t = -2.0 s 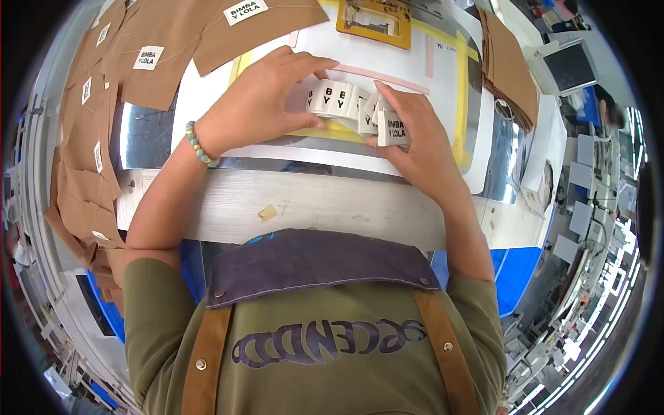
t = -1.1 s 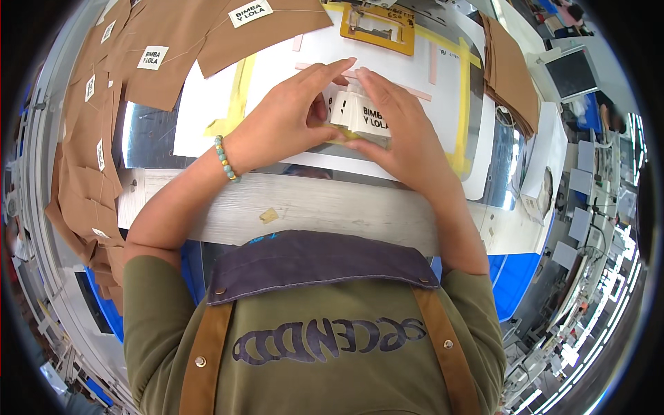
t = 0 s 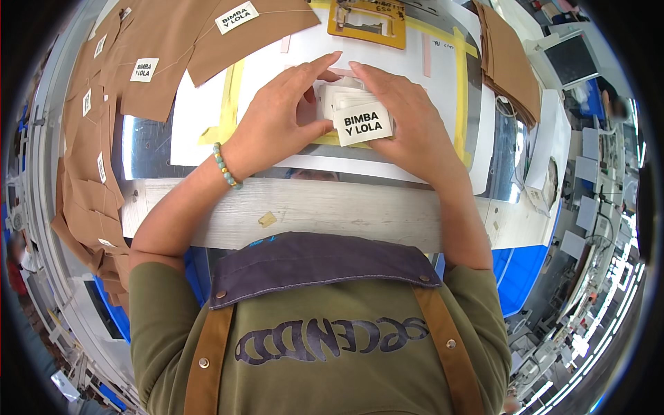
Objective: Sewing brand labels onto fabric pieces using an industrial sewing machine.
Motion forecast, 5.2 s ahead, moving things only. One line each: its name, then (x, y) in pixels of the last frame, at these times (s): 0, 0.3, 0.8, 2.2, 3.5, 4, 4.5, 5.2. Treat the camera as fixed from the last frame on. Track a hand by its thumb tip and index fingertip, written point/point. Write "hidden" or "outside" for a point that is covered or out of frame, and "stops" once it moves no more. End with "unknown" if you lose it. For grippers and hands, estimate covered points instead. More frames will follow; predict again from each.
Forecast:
stack of white brand labels: (358, 118) (358, 119) (359, 120) (366, 111) (369, 100) (371, 101) (359, 99) (366, 102)
few loose white labels: hidden hidden hidden hidden (349, 133) (343, 140) (363, 111) hidden
left hand: (321, 124)/(343, 54) (323, 125)/(345, 65) (324, 120)/(345, 62) (326, 122)/(326, 47) (341, 132)/(345, 88) (336, 136)/(326, 124) (351, 105)/(342, 95) (353, 116)/(370, 63)
right hand: (364, 126)/(349, 70) (364, 129)/(353, 71) (373, 129)/(370, 65) (446, 120)/(445, 80) (387, 126)/(383, 86) (384, 126)/(381, 89) (388, 126)/(384, 84) (357, 192)/(361, 179)

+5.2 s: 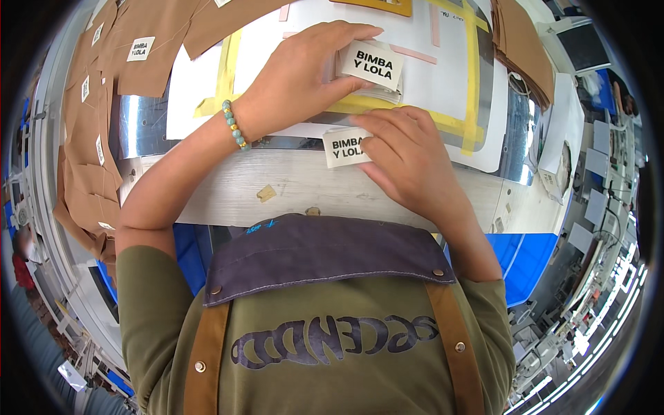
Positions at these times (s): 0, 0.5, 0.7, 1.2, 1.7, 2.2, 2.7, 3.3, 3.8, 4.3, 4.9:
stack of white brand labels: (371, 68) (372, 69) (373, 72) (371, 76) (367, 76) (369, 78) (363, 82) (362, 78) (360, 73) stops
small bunch of white labels: (350, 147) (355, 149) (365, 133) (371, 77) hidden hidden hidden hidden hidden hidden hidden
single white brand label: hidden hidden hidden hidden hidden hidden hidden hidden hidden (398, 73) (424, 81)
left hand: (358, 85)/(375, 30) (348, 96)/(368, 36) (347, 93)/(369, 35) (345, 99)/(371, 33) (325, 88)/(362, 30) (339, 98)/(365, 29) (334, 97)/(361, 31) (347, 106)/(364, 45) (352, 100)/(366, 51) (347, 94)/(359, 52) (352, 104)/(357, 40)
right hand: (363, 165)/(367, 150) (374, 164)/(377, 158) (386, 152)/(387, 140) (384, 115)/(396, 88) (372, 101)/(376, 67) (377, 104)/(375, 37) (382, 100)/(363, 40) (389, 103)/(377, 44) (393, 103)/(384, 46) (407, 95)/(395, 50) (444, 99)/(432, 51)

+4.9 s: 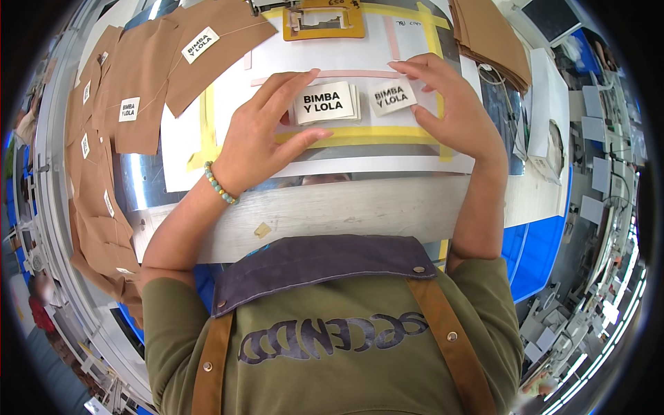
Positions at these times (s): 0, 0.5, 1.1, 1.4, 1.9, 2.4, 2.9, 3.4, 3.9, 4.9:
stack of white brand labels: (327, 103) (328, 102) (328, 104) (329, 106) (324, 112) (336, 115) (325, 113) stops
plain brown fabric piece: hidden hidden hidden hidden (484, 21) (483, 22) (483, 17) (482, 15) (481, 17) (389, 58)
brown fabric piece with sewn label: (209, 54) (209, 54) (209, 54) (209, 54) (209, 54) (209, 54) (209, 54) (208, 45) (208, 40) (209, 47)
brown fabric piece with sewn label: (134, 101) (134, 101) (134, 101) (134, 101) (134, 101) (134, 101) (134, 101) (134, 101) (128, 96) (123, 79)
left hand: (325, 136)/(317, 74) (316, 129)/(320, 73) (325, 131)/(317, 62) (323, 130)/(320, 71) (329, 158)/(317, 73) (317, 131)/(356, 92) (320, 136)/(325, 70) (220, 71)/(217, 39) (202, 75)/(204, 39) (171, 76)/(171, 47)
right hand: (414, 110)/(393, 66) (367, 118)/(348, 71) (350, 134)/(341, 70) (344, 134)/(333, 79) (396, 108)/(394, 53) (476, 54)/(478, 39) (481, 53)/(481, 43) (488, 51)/(484, 46) (475, 29)/(471, 21) (421, 44)/(404, 15)

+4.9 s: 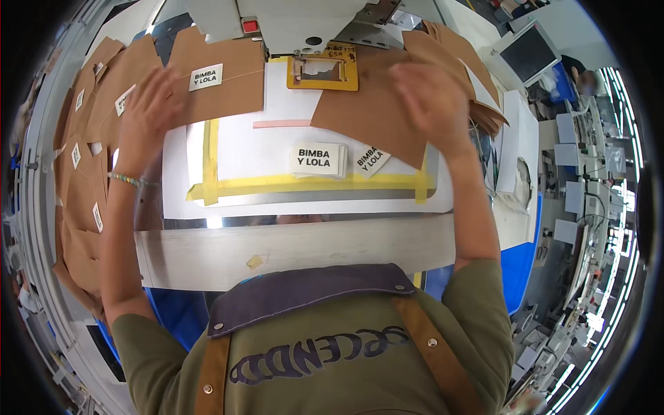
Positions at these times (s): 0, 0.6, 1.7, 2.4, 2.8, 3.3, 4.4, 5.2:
plain brown fabric piece: (376, 109) (380, 104) (331, 88) (320, 92) stops
left hand: (173, 102)/(176, 71) (297, 142)/(312, 112) (274, 146)/(282, 111) (236, 128)/(229, 89) (219, 128)/(217, 95) (257, 155)/(273, 114) (249, 156)/(265, 113) (248, 155)/(261, 117)
right hand: (405, 96)/(393, 69) (493, 61)/(491, 61) (378, 107)/(379, 72) (377, 147)/(377, 106) (380, 141)/(380, 102) (379, 145)/(375, 110) (377, 148)/(376, 109) (377, 153)/(371, 119)

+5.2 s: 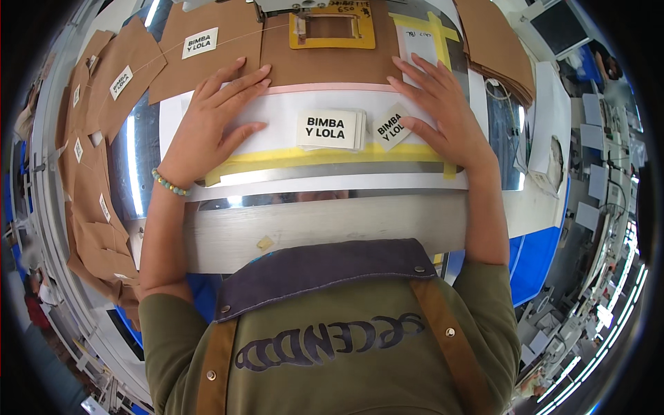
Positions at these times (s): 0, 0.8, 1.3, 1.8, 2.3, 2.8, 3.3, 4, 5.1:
single white brand label: (392, 127) (397, 117) (357, 48) (322, 64) (334, 38) (329, 34) (330, 34) (332, 34) (325, 33)
plain brown fabric piece: (330, 52) (322, 37) stops
left hand: (254, 126)/(266, 83) (235, 104)/(245, 73) (284, 89)/(291, 63) (314, 67)/(328, 69) (292, 67)/(294, 46) (314, 81)/(325, 43) (302, 70)/(312, 40) (331, 74)/(342, 42) (298, 71)/(299, 38)
right hand: (400, 120)/(392, 81) (423, 119)/(418, 111) (391, 66)/(389, 57) (362, 55)/(357, 40) (352, 31)/(350, 29) (346, 23)/(343, 17) (377, 55)/(362, 43) (381, 54)/(365, 40) (360, 49)/(333, 42)

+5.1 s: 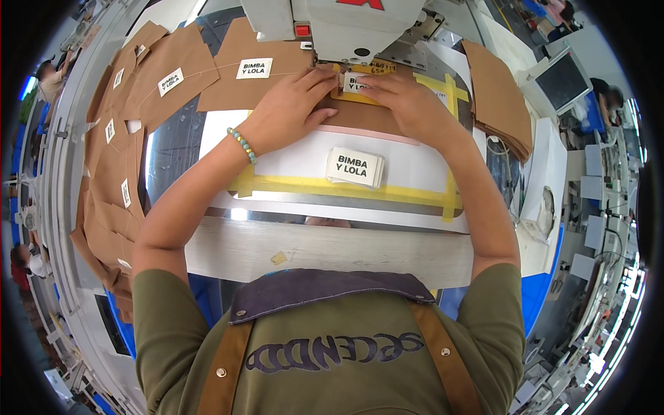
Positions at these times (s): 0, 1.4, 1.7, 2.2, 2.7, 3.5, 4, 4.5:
single white brand label: (359, 84) (358, 72) (363, 70) (360, 70) (336, 76) stops
plain brown fabric piece: (364, 103) (364, 103) (364, 103) (364, 103) (336, 97) stops
left hand: (331, 113)/(336, 84) (296, 107)/(306, 82) (305, 107)/(318, 78) (323, 107)/(336, 74) (327, 108)/(342, 82) (328, 107)/(341, 87) (328, 111)/(341, 89) (323, 109)/(338, 86)
right hand: (385, 101)/(363, 92) (378, 85)/(357, 74) (398, 90)/(377, 74) (406, 90)/(395, 77) (367, 105)/(353, 91) (358, 109)/(351, 90) (384, 94)/(381, 78) (404, 84)/(400, 74)

